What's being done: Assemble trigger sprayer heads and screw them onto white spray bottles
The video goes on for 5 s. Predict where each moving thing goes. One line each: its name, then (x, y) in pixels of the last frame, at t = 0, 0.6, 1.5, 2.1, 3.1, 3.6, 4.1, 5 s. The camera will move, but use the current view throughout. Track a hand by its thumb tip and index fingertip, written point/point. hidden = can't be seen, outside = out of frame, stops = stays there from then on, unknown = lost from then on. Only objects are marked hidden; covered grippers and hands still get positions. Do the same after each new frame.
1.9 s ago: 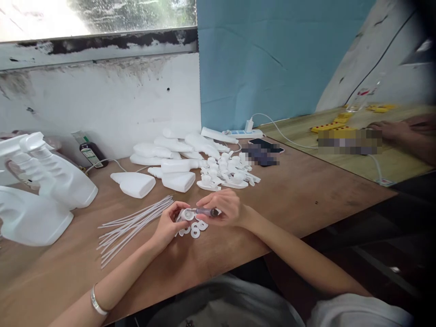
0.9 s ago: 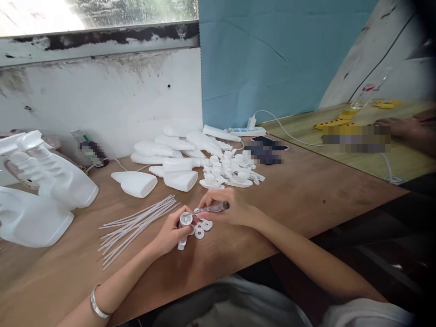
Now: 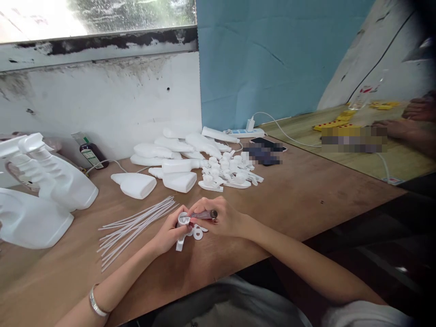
clear-handled screwdriver: (204, 215) (204, 196) (202, 199) (201, 201) (205, 197) (211, 193) (211, 201) (208, 222)
white trigger sprayer head: (183, 226) (185, 234) (187, 236) (189, 239) (186, 234) (186, 230) (186, 227) hidden
white ring washer: (184, 219) (188, 228) (190, 231) (191, 235) (189, 229) (187, 224) (189, 220) hidden
left hand: (192, 226)/(188, 223) (189, 238)/(190, 234) (189, 242)/(191, 236) (189, 247)/(193, 241) (192, 240)/(189, 234) (192, 232)/(192, 228) (191, 229)/(193, 225) unknown
right hand: (193, 220)/(198, 217) (199, 199)/(206, 184) (198, 203)/(202, 188) (196, 203)/(202, 192) (200, 198)/(205, 185) (202, 198)/(210, 185) (201, 205)/(207, 192) (198, 221)/(197, 223)

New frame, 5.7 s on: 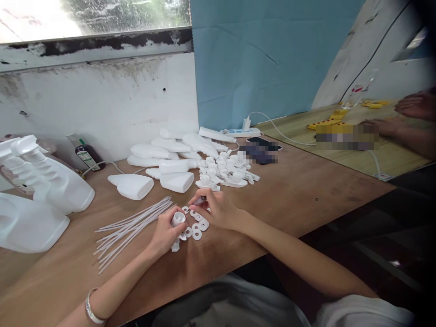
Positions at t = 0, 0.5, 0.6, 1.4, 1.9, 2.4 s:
clear-handled screwdriver: (198, 202) (196, 204) (196, 204) (196, 204) (218, 218) (225, 200)
left hand: (184, 224)/(185, 221) (186, 223)/(185, 220) (186, 224)/(185, 220) (186, 213)/(184, 216) (179, 206)/(179, 217) (183, 209)/(182, 213)
right hand: (192, 206)/(194, 200) (191, 209)/(192, 203) (191, 208)/(192, 203) (189, 211)/(192, 204) (210, 221)/(212, 227) (192, 219)/(185, 216)

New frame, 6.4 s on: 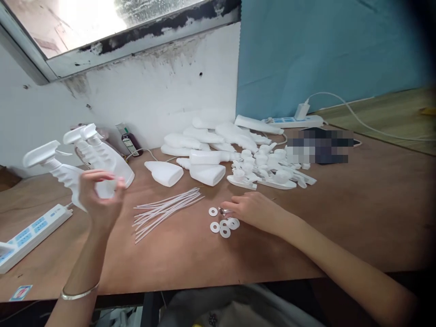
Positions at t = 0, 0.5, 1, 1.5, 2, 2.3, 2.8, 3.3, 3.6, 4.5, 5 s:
clear-handled screwdriver: (225, 212) (242, 213) stops
white spray bottle body: (92, 188) (82, 184) (73, 181) (182, 183) (180, 180) (178, 183) (184, 193) (180, 184) (182, 178) (135, 169) (151, 169)
white trigger sprayer head: (42, 155) (16, 140) outside (273, 197) (263, 192) (265, 191) (258, 190) (261, 186) (260, 185) (281, 172) (276, 172)
right hand: (228, 213)/(228, 208) (232, 207)/(225, 205) (229, 203)/(220, 194) (241, 178)/(241, 170) (237, 189)/(242, 173) (238, 183)/(242, 173) (233, 195)/(243, 174) (240, 178)/(244, 171) (240, 178)/(244, 172) (251, 171)/(272, 159) (247, 173)/(266, 161)

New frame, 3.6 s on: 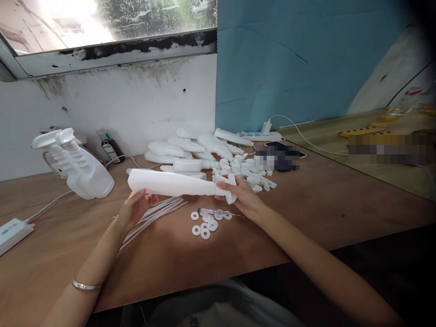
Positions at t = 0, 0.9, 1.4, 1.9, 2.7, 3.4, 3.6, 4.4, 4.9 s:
clear-handled screwdriver: (214, 212) (214, 212) (214, 212) (214, 212) (214, 212) (214, 212) (212, 211) (209, 211) (205, 200)
white spray bottle body: (166, 183) (117, 176) (134, 175) (137, 176) (143, 173) stops
white trigger sprayer head: (230, 188) (243, 177) (241, 177) (237, 179) (226, 190) (220, 198) (211, 211) (180, 210) (180, 212)
left hand: (148, 189)/(151, 183) (113, 189)/(126, 184) (126, 185)/(136, 184) (130, 183)/(137, 183) unknown
right hand: (216, 183)/(220, 178) (225, 177)/(241, 167) (221, 179)/(236, 169) (220, 182)/(233, 170) (224, 181)/(223, 176) (215, 189)/(212, 184) (205, 199)/(203, 198) (219, 212)/(219, 212) (208, 205)/(209, 204)

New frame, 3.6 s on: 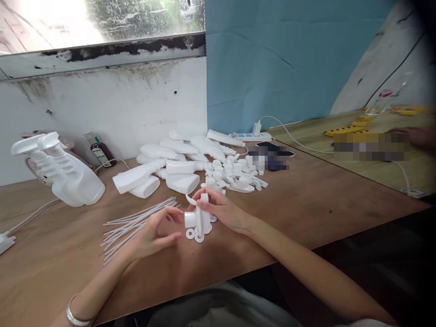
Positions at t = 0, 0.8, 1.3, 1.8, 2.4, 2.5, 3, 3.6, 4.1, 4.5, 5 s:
clear-handled screwdriver: (206, 214) (202, 214) (197, 203) (209, 216) (205, 226) (209, 215) (212, 206) (208, 225) (210, 210) (212, 205) (213, 201)
white trigger sprayer head: (200, 215) (173, 215) (173, 217) (174, 218) (171, 215) (172, 215) (176, 219) stops
left hand: (178, 231)/(180, 216) (174, 218)/(173, 210) (177, 221)/(177, 213) (179, 222)/(174, 212) (173, 220)/(174, 207) (173, 221)/(176, 208) (174, 223)/(181, 211) (176, 223)/(176, 210) (175, 223)/(180, 210) stops
right hand: (197, 202)/(195, 201) (213, 214)/(213, 214) (201, 207)/(202, 206) (197, 221)/(204, 218) (196, 227)/(197, 229) (196, 220)/(201, 219) (200, 217)/(211, 213) (196, 226)/(204, 232) (197, 216)/(207, 218) (200, 210)/(213, 206) (200, 209)/(214, 204)

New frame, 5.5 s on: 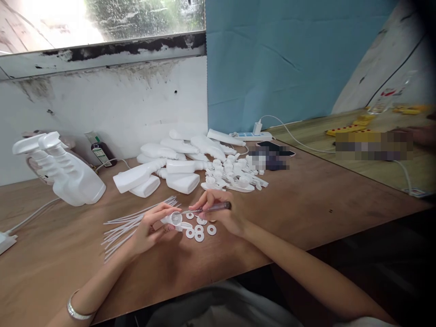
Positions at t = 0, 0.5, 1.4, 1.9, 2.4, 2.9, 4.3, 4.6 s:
clear-handled screwdriver: (212, 207) (212, 203) (209, 214) (209, 203) (205, 224) (204, 222) (206, 218) (206, 217)
white trigger sprayer head: (175, 220) (178, 223) (173, 216) (170, 216) (165, 215) (162, 224) stops
left hand: (173, 225)/(181, 213) (177, 228)/(186, 215) (172, 221)/(177, 207) (169, 220)/(169, 204) (163, 209)/(164, 204) (165, 205)/(168, 206) (170, 207)/(167, 215) (169, 205)/(167, 214)
right hand: (198, 217)/(209, 214) (202, 212)/(214, 204) (196, 218)/(205, 219) (198, 211)/(211, 205) (194, 226)/(199, 231) (191, 225)/(198, 228) (193, 223)/(203, 225) unknown

